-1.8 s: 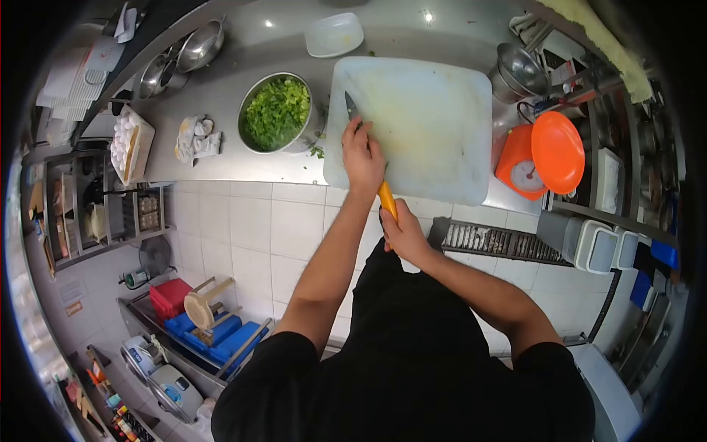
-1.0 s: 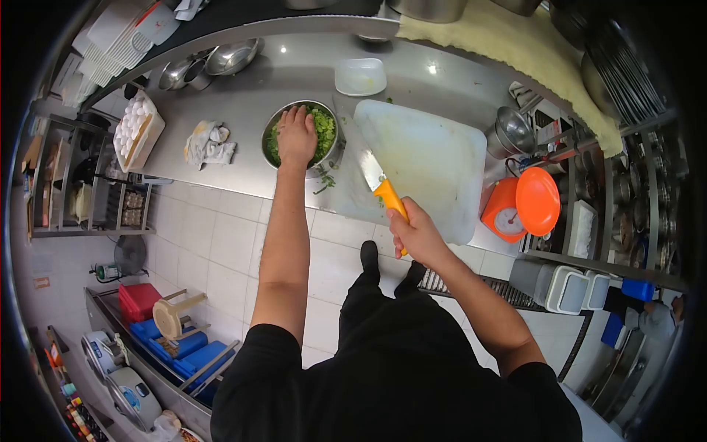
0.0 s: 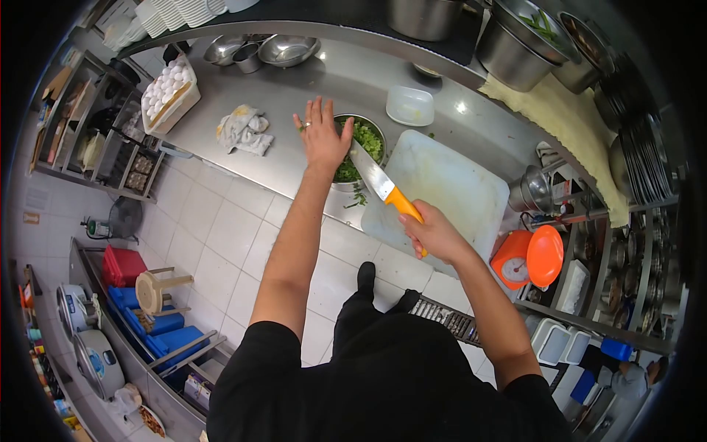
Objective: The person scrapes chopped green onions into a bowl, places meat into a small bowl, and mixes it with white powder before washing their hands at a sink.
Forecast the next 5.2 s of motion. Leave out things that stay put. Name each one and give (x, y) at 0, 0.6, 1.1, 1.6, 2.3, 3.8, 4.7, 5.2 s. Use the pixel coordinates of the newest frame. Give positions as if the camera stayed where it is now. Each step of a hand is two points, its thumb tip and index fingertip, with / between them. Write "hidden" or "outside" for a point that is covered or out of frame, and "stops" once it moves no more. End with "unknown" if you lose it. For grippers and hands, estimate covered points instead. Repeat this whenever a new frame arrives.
knife with yellow handle: (386, 189) (409, 182) (389, 164) (480, 215) (487, 216) stops
steel pot of chopped green onions: (351, 150) (351, 150) (351, 150) (351, 150) (351, 150) (380, 273) (347, 261) (338, 255)
left hand: (350, 121)/(328, 101) (334, 113)/(330, 126) (403, 168)/(374, 132) (313, 144)/(296, 141) (303, 159)/(303, 167) (360, 292)/(354, 293) (333, 283)/(327, 285) (326, 277)/(320, 281)
right hand: (400, 218)/(406, 224) (431, 222)/(436, 204) (416, 208)/(421, 188) (479, 255)/(491, 244) (421, 249)/(425, 231) (437, 151)/(436, 148) (370, 158)/(369, 149) (342, 223)/(339, 222)

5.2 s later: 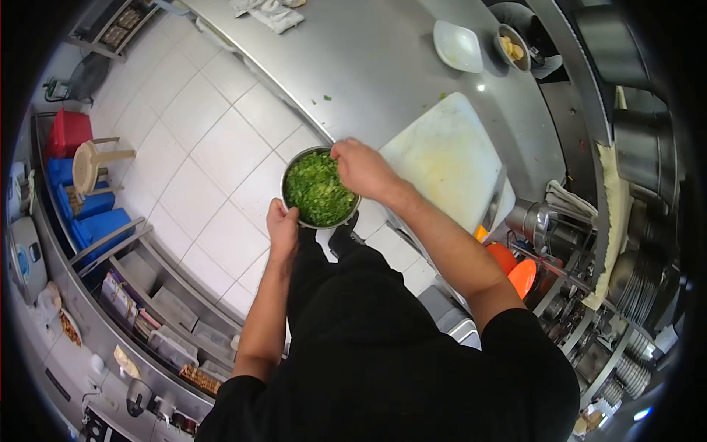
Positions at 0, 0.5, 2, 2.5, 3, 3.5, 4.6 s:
knife with yellow handle: (493, 210) (493, 210) (493, 210) (493, 210) (493, 210) (493, 210) (503, 235)
steel pot of chopped green onions: (320, 188) (325, 189) (312, 183) (280, 207) (395, 171) (438, 206) (463, 201)
left hand: (296, 208)/(288, 212) (298, 209)/(290, 211) (287, 205)/(279, 206) (255, 235)/(244, 233) (365, 220)/(360, 187) (412, 224)/(411, 218) (227, 245)/(228, 234)
right hand: (349, 158)/(344, 153) (422, 100)/(427, 95) (324, 120)/(323, 119) (383, 203)/(381, 200) (475, 254)/(493, 230) (477, 232)/(472, 213) (481, 275)/(496, 269)

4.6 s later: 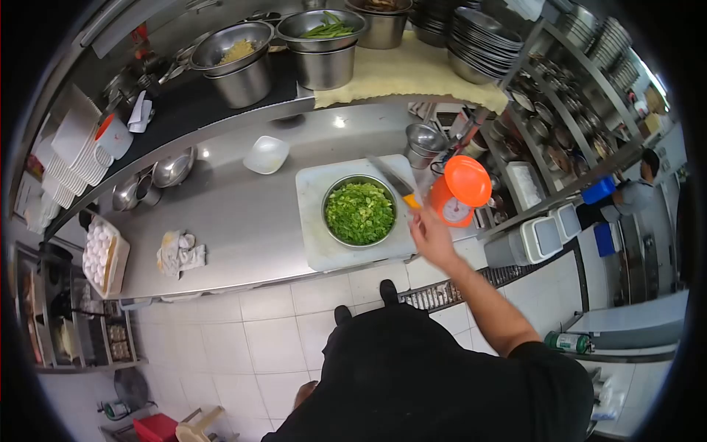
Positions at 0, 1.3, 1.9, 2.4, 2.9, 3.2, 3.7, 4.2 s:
small steel bowl: hidden hidden hidden (538, 19) (543, 145) (521, 146) (501, 123) (487, 126)
left hand: (320, 388)/(316, 382) (390, 342)/(382, 338) (399, 289)/(393, 288) (498, 252)/(488, 252) (539, 140)/(535, 146) (520, 147)/(517, 150) (498, 123)/(495, 126) (485, 126)/(481, 129)
right hand: (412, 224)/(414, 209) (540, 30)/(533, 27) (480, 6)/outside (543, 22)/(533, 20) (552, 163)/(555, 156) (552, 149)/(552, 140) (556, 130)/(560, 130) (531, 101)/(534, 101)

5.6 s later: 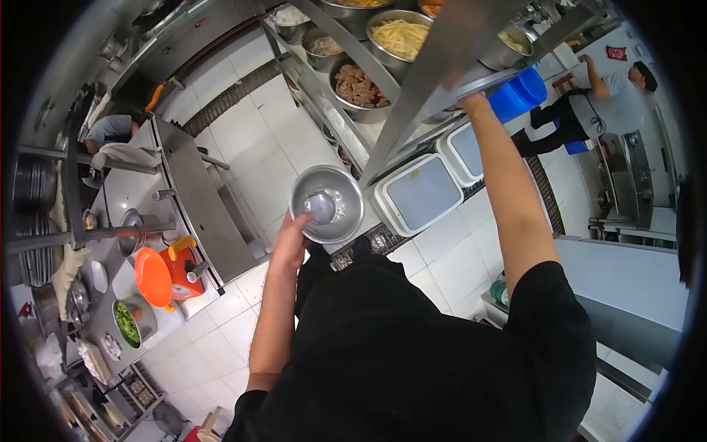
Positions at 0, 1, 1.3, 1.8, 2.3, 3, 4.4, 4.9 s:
small steel bowl: (327, 204) (441, 153) (445, 149) (443, 180) (367, 229) (149, 294) (148, 287) (257, 274)
handful of raw meat pieces: hidden (459, 103) (471, 113) (445, 184) (370, 224) (151, 293) (151, 284) (264, 269)
left hand: (310, 214)/(307, 200) (422, 141)/(426, 149) (421, 137)/(429, 146) (419, 164)/(426, 170) (332, 224)/(334, 210) (150, 315)/(151, 303) (150, 311)/(150, 302) (248, 304)/(241, 289)
right hand: (446, 76)/(451, 68) (452, 95)/(457, 87) (471, 120)/(471, 115) (459, 180)/(449, 162) (416, 218)/(409, 198) (367, 289)/(373, 265) (437, 249)/(439, 235) (477, 97)/(475, 92)

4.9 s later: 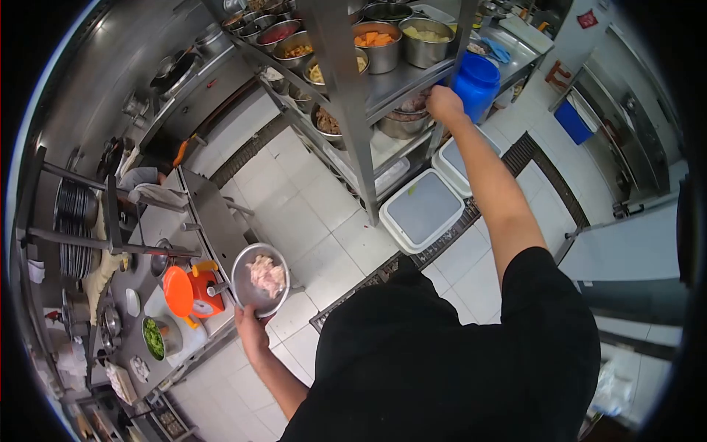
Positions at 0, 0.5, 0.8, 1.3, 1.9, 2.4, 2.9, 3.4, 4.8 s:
small steel bowl: (261, 280) (335, 233) (368, 215) (394, 195) (375, 197) (425, 173) (482, 163) (484, 164) (507, 136)
handful of raw meat pieces: (266, 275) (340, 228) (372, 212) (390, 193) (374, 195) (424, 169) (481, 161) (483, 164) (510, 136)
left hand: (251, 304)/(247, 293) (317, 255)/(314, 246) (345, 232)/(345, 224) (375, 208)/(370, 208) (356, 214)/(354, 210) (402, 182)/(393, 178) unknown
right hand: (430, 99)/(429, 96) (410, 89)/(410, 86) (423, 100)/(420, 91) (402, 184)/(390, 176) (388, 192)/(386, 188) (448, 160)/(448, 165) (505, 161)/(497, 162) (507, 163)/(500, 164) (531, 138)/(524, 139)

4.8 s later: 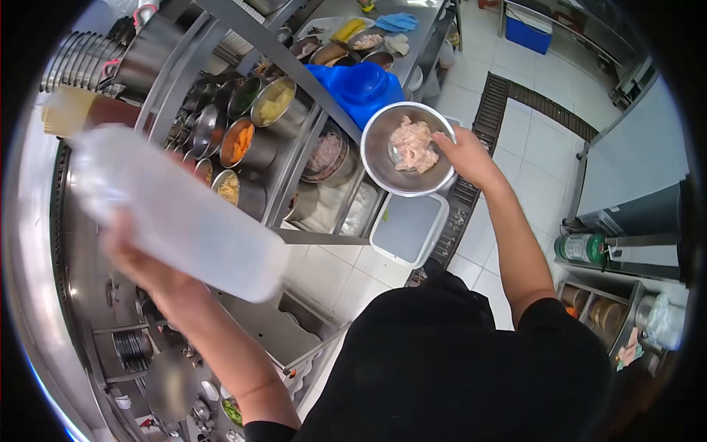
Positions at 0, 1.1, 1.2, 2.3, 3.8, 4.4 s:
small steel bowl: (409, 149) (372, 204) (373, 201) hidden (376, 259) (375, 263)
handful of raw meat pieces: (413, 146) (375, 199) (376, 197) hidden (378, 257) (373, 265)
clear squeeze bottle: (177, 212) (325, 275) (323, 271) hidden hidden hidden
left hand: (118, 215)/(148, 153) (337, 276)/(328, 240) (331, 277)/(323, 237) unknown
right hand: (436, 135)/(435, 134) (389, 183)/(393, 182) (392, 180)/(396, 180) unknown

